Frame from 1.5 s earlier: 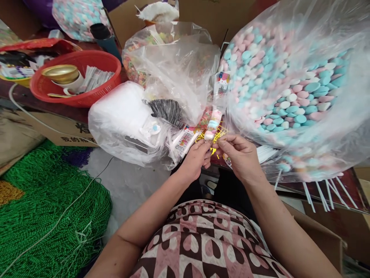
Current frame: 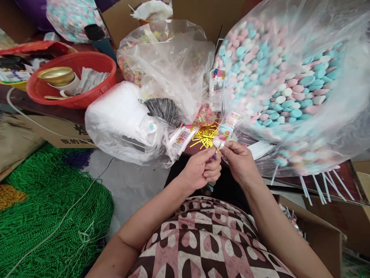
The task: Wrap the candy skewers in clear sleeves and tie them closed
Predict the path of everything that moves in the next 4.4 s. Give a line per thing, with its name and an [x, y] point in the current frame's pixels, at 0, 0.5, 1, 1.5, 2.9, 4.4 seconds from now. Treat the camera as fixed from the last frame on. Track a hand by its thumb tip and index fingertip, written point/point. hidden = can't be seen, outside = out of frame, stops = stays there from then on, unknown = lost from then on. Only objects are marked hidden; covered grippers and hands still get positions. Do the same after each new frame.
wrapped pink and blue candy skewer: [224, 134] [221, 129] [219, 133] [227, 132] [235, 138] [242, 139]
gold twist tie: [219, 151] [219, 146] [227, 141] [221, 148] [227, 157] [229, 157]
left hand: [216, 146]/[217, 158] [222, 147]/[220, 153] [219, 150]/[216, 154] [221, 147]/[220, 157] [225, 153]/[227, 166] [228, 151]/[229, 165]
right hand: [220, 147]/[220, 145] [223, 148]/[220, 146] [237, 144]/[236, 143] [225, 150]/[221, 149] [229, 153]/[227, 156] [231, 154]/[230, 157]

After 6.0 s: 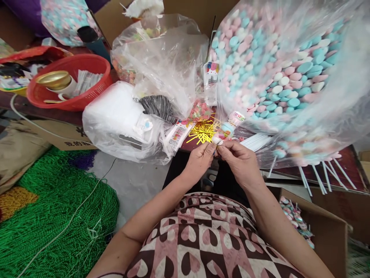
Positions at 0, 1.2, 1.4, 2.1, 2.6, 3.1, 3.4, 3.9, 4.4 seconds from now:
wrapped pink and blue candy skewer: [225, 132] [220, 146] [223, 170] hidden hidden hidden hidden hidden hidden
gold twist tie: [216, 146] [222, 154] hidden hidden hidden hidden hidden hidden hidden
clear printed sleeve: hidden hidden hidden hidden hidden [185, 126] [238, 155] [238, 158] [240, 162]
left hand: [216, 143]/[213, 154] [217, 136]/[221, 161] [241, 171]/[243, 163] [235, 142]/[236, 141] [180, 126]/[175, 124] [204, 134]/[203, 131] [238, 156]/[240, 148] [238, 161]/[232, 157] [239, 157]/[228, 167]
right hand: [219, 148]/[217, 149] [229, 153]/[223, 156] [238, 157]/[237, 161] unknown

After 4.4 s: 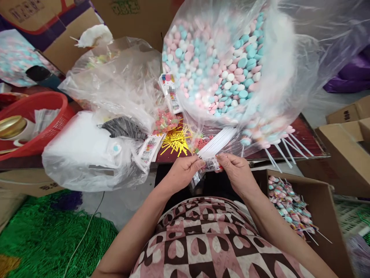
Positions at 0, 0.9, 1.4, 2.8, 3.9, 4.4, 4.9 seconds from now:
clear printed sleeve: [207, 164] [221, 157] [213, 153] [214, 163] [218, 169] stops
pink and white candy skewer: hidden [282, 129] [321, 124] hidden [270, 182] [265, 180] [261, 178]
left hand: [204, 160]/[199, 172] [217, 155]/[218, 161] [206, 151]/[210, 153] [207, 160]/[212, 161] [211, 165]/[216, 165] [212, 169]/[220, 167] [211, 167]/[219, 166]
right hand: [215, 156]/[214, 164] [295, 136]/[291, 135] [331, 146]/[327, 143] unknown

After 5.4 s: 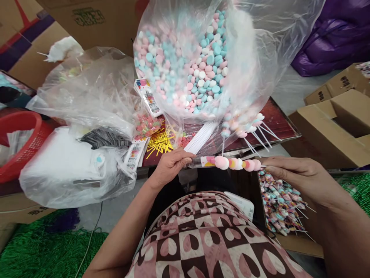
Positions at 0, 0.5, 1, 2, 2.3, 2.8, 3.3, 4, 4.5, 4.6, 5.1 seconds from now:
clear printed sleeve: [198, 162] [198, 162] [201, 162] [201, 166] [202, 166] [191, 163] [192, 170] stops
pink and white candy skewer: [238, 164] [243, 152] [215, 132] [194, 144] [193, 144] [237, 156] [234, 171] [232, 167] [232, 165] [234, 163] [233, 161]
left hand: [191, 160]/[196, 158] [191, 160]/[196, 158] [195, 162]/[200, 159] [199, 162]/[194, 170] [199, 161]/[199, 166] [181, 161]/[187, 164] [186, 164]/[191, 168] [187, 163]/[191, 168] [183, 162]/[189, 163] [182, 163]/[187, 164] [184, 167]/[190, 164]
right hand: [264, 169]/[258, 166] [266, 163]/[261, 162] [231, 154]/[224, 154] [215, 160]/[210, 163] [215, 160]/[209, 162] [263, 164]/[253, 160] [263, 172]/[256, 170] [259, 172]/[252, 168] [260, 167]/[255, 163] [260, 166]/[255, 164] [258, 170]/[251, 169]

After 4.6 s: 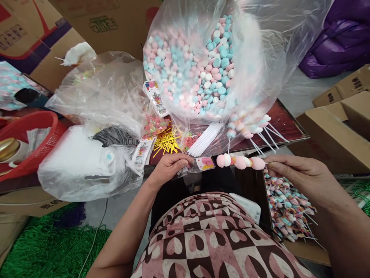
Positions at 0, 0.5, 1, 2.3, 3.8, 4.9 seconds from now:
clear printed sleeve: [196, 164] [199, 165] [199, 162] [199, 172] [171, 133] [156, 132]
pink and white candy skewer: [240, 162] [240, 160] [241, 163] [222, 173] [194, 150] [181, 146]
left hand: [189, 161]/[194, 163] [191, 165]/[196, 162] [192, 161]/[196, 159] [195, 166]/[199, 165] [168, 126]/[175, 120] [166, 129]/[172, 129]
right hand: [266, 165]/[261, 163] [265, 169]/[258, 169] [270, 173]/[262, 172] [248, 172]/[243, 173] [206, 163]/[203, 162] [196, 165]/[193, 168]

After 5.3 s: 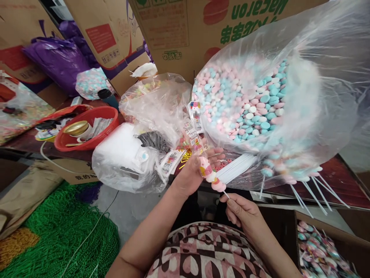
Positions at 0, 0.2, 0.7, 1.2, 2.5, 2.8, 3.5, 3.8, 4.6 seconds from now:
clear printed sleeve: [198, 151] [201, 153] [196, 162] [198, 157] [193, 158] [195, 164] [194, 161] [196, 158] [195, 161]
pink and white candy skewer: [210, 174] [212, 175] [208, 181] [209, 175] [208, 171] [209, 178] [209, 179] [206, 174] [209, 172]
left hand: [202, 158]/[212, 149] [206, 154]/[214, 154] [189, 154]/[205, 148] [202, 159]/[209, 162] [209, 166]/[213, 161] [196, 154]/[202, 152] [195, 152]/[201, 160] [195, 154]/[201, 156] [206, 160]/[211, 163]
right hand: [226, 198]/[219, 201] [226, 199]/[219, 204] [227, 204]/[222, 213] [223, 196]/[217, 201] [224, 191]/[220, 197] [225, 196]/[220, 200] [227, 196]/[226, 209] [220, 192]/[217, 198] [224, 191]/[219, 193]

